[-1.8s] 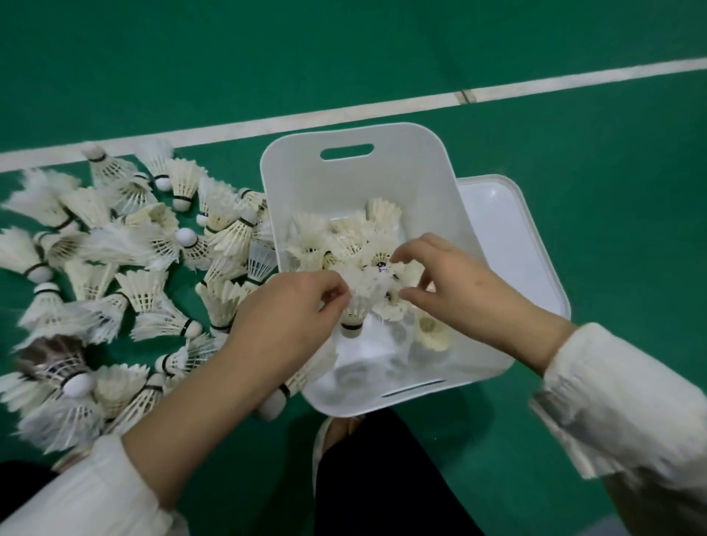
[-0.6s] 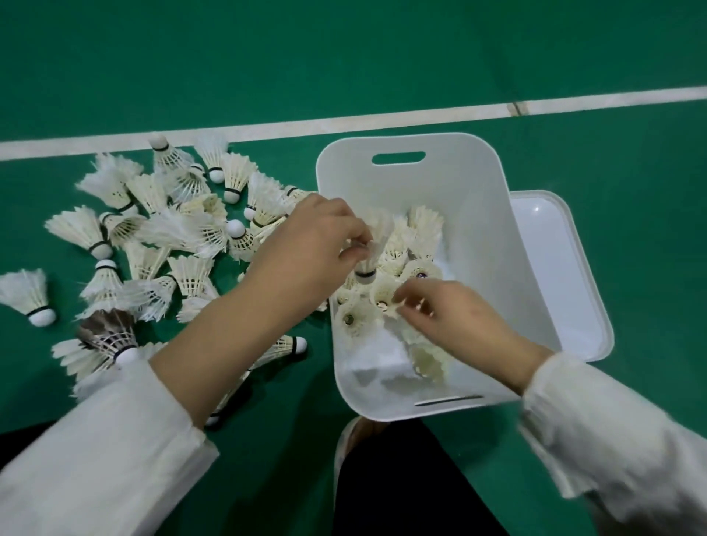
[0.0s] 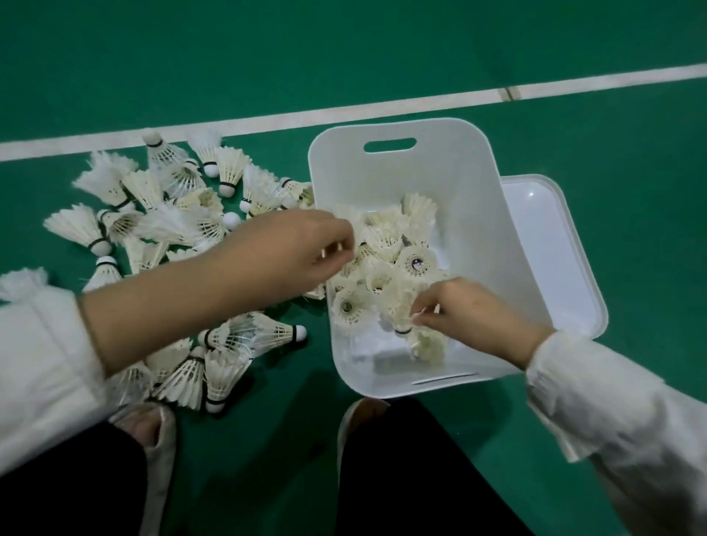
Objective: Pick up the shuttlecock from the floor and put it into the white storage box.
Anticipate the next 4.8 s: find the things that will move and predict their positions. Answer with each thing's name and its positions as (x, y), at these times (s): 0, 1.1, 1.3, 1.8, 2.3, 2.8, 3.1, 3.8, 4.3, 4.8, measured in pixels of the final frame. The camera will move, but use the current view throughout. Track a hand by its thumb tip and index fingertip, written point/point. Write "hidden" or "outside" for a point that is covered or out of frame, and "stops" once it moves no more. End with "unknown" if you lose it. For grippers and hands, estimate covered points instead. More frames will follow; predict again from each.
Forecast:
black-feathered shuttlecock: hidden hidden hidden (111, 337) (63, 296) (149, 298) (136, 302) (268, 178) (406, 235) (396, 258)
white shuttlecock: hidden hidden (177, 352) (177, 352) (177, 352) (174, 345) (172, 341) (275, 273) (410, 285) (405, 302)
white shuttlecock: (228, 335) (228, 335) (228, 335) (215, 336) (199, 309) (215, 299) (201, 297) (426, 276) (447, 294) hidden
left hand: (357, 249)/(357, 249) (73, 308)/(74, 317) (92, 330)/(88, 339) (100, 323)/(92, 319) (58, 300)/(43, 290) (130, 361)/(124, 357) (135, 335)/(137, 330) (260, 256)/(263, 239) (412, 281)/(403, 277) (403, 300)/(397, 297)
right hand: (412, 315)/(407, 310) (192, 308)/(201, 304) (192, 321)/(206, 316) (196, 324)/(184, 304) (147, 335)/(148, 303) (192, 325)/(189, 321) (180, 304)/(189, 307) (410, 268)/(410, 263) (478, 301)/(471, 302) (429, 311)/(421, 276)

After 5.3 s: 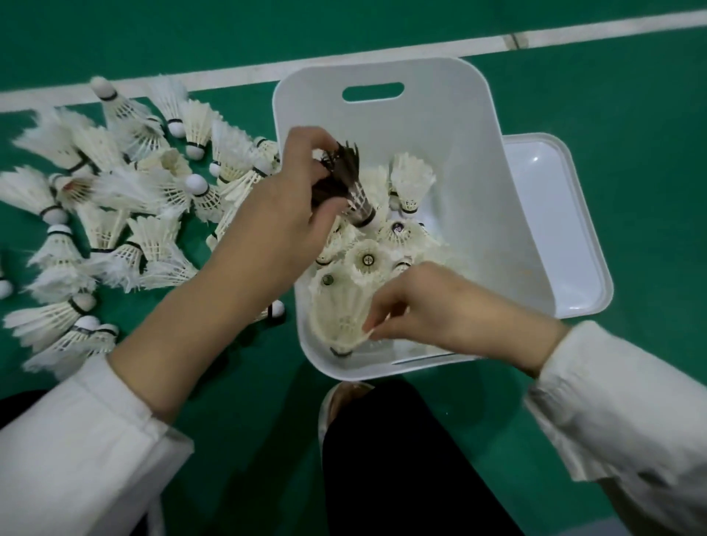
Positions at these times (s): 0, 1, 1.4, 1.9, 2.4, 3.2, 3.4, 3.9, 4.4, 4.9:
black-feathered shuttlecock: (348, 182) (386, 233) (398, 319) (380, 329) stops
white shuttlecock: (193, 358) (193, 358) (193, 358) (193, 358) (193, 358) (190, 285) (194, 289) (192, 288) (180, 289) (220, 159)
white shuttlecock: (153, 360) (153, 360) (153, 360) (153, 360) (153, 360) (146, 328) (96, 275) (103, 263) (127, 285) (153, 126)
white shuttlecock: (93, 357) (93, 357) (93, 357) (93, 357) (93, 357) (93, 357) (93, 357) (93, 357) (101, 337) (38, 217)
left hand: (347, 197)/(338, 151) (384, 270)/(377, 269) (368, 219)/(377, 207) (297, 252)/(289, 240) (73, 302)/(86, 296) (118, 300)/(131, 300) (51, 264)/(42, 249) (99, 314)/(74, 259) (72, 321)/(92, 285) (76, 158)/(113, 153)
right hand: (367, 330)/(362, 328) (402, 214)/(403, 234) (408, 295)/(403, 304) (357, 243)/(352, 236) (161, 320)/(167, 307) (176, 301)/(177, 300) (178, 304)/(177, 306) (174, 303)/(176, 304) (164, 306)/(164, 306) (192, 181)/(212, 180)

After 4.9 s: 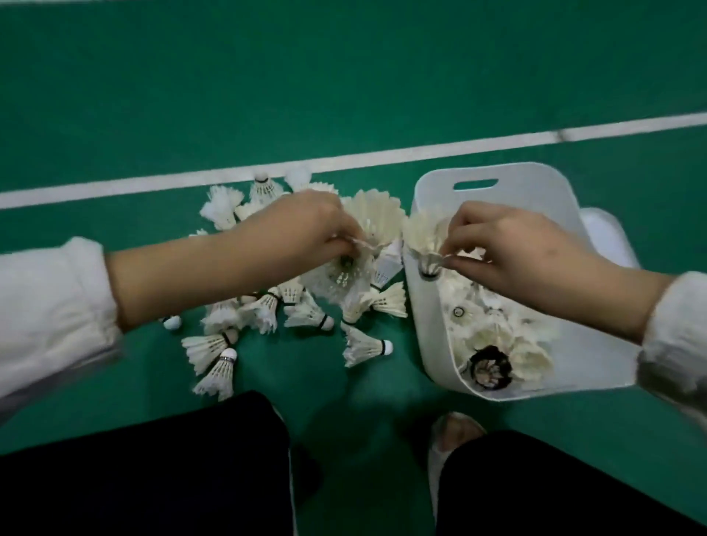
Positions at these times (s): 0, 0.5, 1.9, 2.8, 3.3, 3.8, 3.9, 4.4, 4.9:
white shuttlecock: (426, 241) (546, 275) (547, 312) hidden hidden hidden hidden hidden hidden
white shuttlecock: (373, 218) (508, 220) (521, 255) hidden hidden hidden hidden hidden hidden
white shuttlecock: (337, 276) (508, 266) (505, 251) (503, 271) (488, 306) hidden hidden hidden hidden
white shuttlecock: (356, 302) (356, 302) (356, 302) (356, 302) (356, 302) (356, 302) (356, 302) (334, 309) (311, 317)
left hand: (358, 242)/(366, 237) (510, 244)/(499, 224) (500, 236)/(486, 252) (486, 250)/(481, 252) (476, 250)/(465, 257) (339, 270)/(330, 276) (322, 278)/(318, 282) (235, 349)/(230, 352) (218, 370)/(222, 360)
right hand: (438, 258)/(437, 256) (558, 288)/(548, 288) (558, 247)/(541, 248) (502, 270)/(504, 281) (508, 296)/(505, 309) (422, 262)/(413, 258) (382, 275)/(376, 272) (344, 302)/(339, 284) (310, 312)/(311, 314)

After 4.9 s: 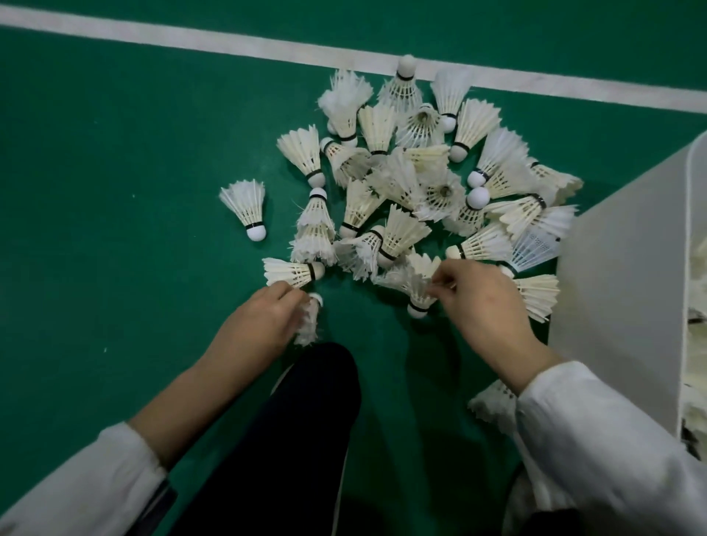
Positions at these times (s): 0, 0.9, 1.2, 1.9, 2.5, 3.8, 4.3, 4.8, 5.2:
white shuttlecock: (422, 284) (433, 286) (474, 232) outside outside hidden hidden hidden hidden
white shuttlecock: (292, 272) (298, 284) (345, 263) outside outside (701, 321) hidden hidden hidden
white shuttlecock: (308, 318) (313, 314) (348, 312) outside outside outside outside hidden hidden
left hand: (299, 310)/(305, 299) (301, 296)/(298, 309) (349, 279)/(342, 288) outside outside outside outside outside (650, 308)/(604, 304)
right hand: (431, 281)/(430, 283) (442, 295)/(443, 298) (486, 246)/(486, 247) outside outside outside outside (693, 324)/(680, 317) outside

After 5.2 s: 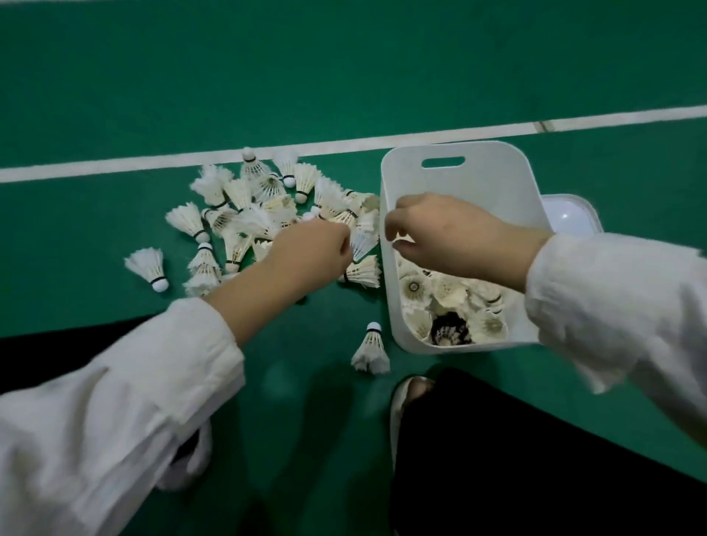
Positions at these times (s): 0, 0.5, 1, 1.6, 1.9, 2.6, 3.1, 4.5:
white shuttlecock: (371, 350) (341, 317) (311, 284) (323, 265) (320, 258) (378, 148) (453, 214) hidden
white shuttlecock: (266, 256) (266, 256) (266, 256) (271, 257) (284, 258) (329, 141) (425, 175) (443, 191)
white shuttlecock: (281, 282) (281, 282) (281, 282) (278, 295) (285, 311) (303, 240) (388, 255) (406, 144)
left hand: (350, 237)/(339, 244) (290, 316)/(288, 318) (272, 277)/(258, 270) (264, 269)/(263, 266) (281, 263)/(282, 234) (322, 151)/(322, 155) (421, 186)/(420, 188) (424, 137)/(414, 152)
right hand: (395, 233)/(388, 231) (351, 364)/(346, 337) (330, 279)/(329, 268) (329, 277)/(329, 266) (322, 265)/(325, 267) (384, 149)/(387, 156) (461, 216)/(459, 221) (452, 191)/(455, 200)

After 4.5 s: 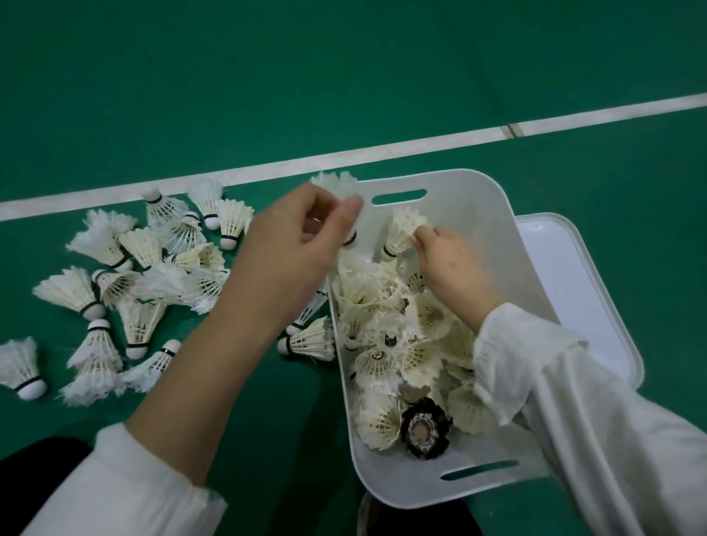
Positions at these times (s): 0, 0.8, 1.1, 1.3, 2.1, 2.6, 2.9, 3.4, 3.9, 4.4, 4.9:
white shuttlecock: (403, 232) (417, 242) hidden hidden hidden hidden hidden hidden hidden hidden hidden
white shuttlecock: (337, 202) (370, 251) (400, 231) (385, 234) hidden hidden hidden hidden hidden hidden hidden
white shuttlecock: (261, 316) (261, 316) (261, 316) (261, 316) (215, 352) (180, 381) (175, 423) (209, 423) (179, 415) hidden hidden
white shuttlecock: (151, 367) (151, 367) (151, 367) (151, 367) (151, 367) (151, 367) (151, 367) (162, 369) (163, 336) (256, 210) (425, 274)
white shuttlecock: (239, 290) (239, 290) (239, 290) (238, 291) (233, 295) (230, 298) (238, 309) (256, 367) (227, 292) (348, 205) (477, 266)
left hand: (359, 199)/(351, 214) (362, 263)/(368, 263) (355, 242)/(357, 225) (241, 270)/(235, 262) (254, 313)/(256, 303) (160, 368)/(157, 373) (130, 375)/(137, 398) (166, 377)/(162, 375) (143, 350)/(152, 370) (220, 220)/(221, 232) (427, 270)/(410, 275)
right hand: (414, 236)/(419, 243) (423, 249)/(420, 212) (406, 243)/(404, 252) (393, 244)/(391, 249) (300, 274)/(304, 284) (207, 304)/(202, 276) (225, 312)/(213, 270) (220, 365)/(241, 346) (195, 299)/(212, 297) (337, 222)/(349, 217) (490, 287)/(487, 282)

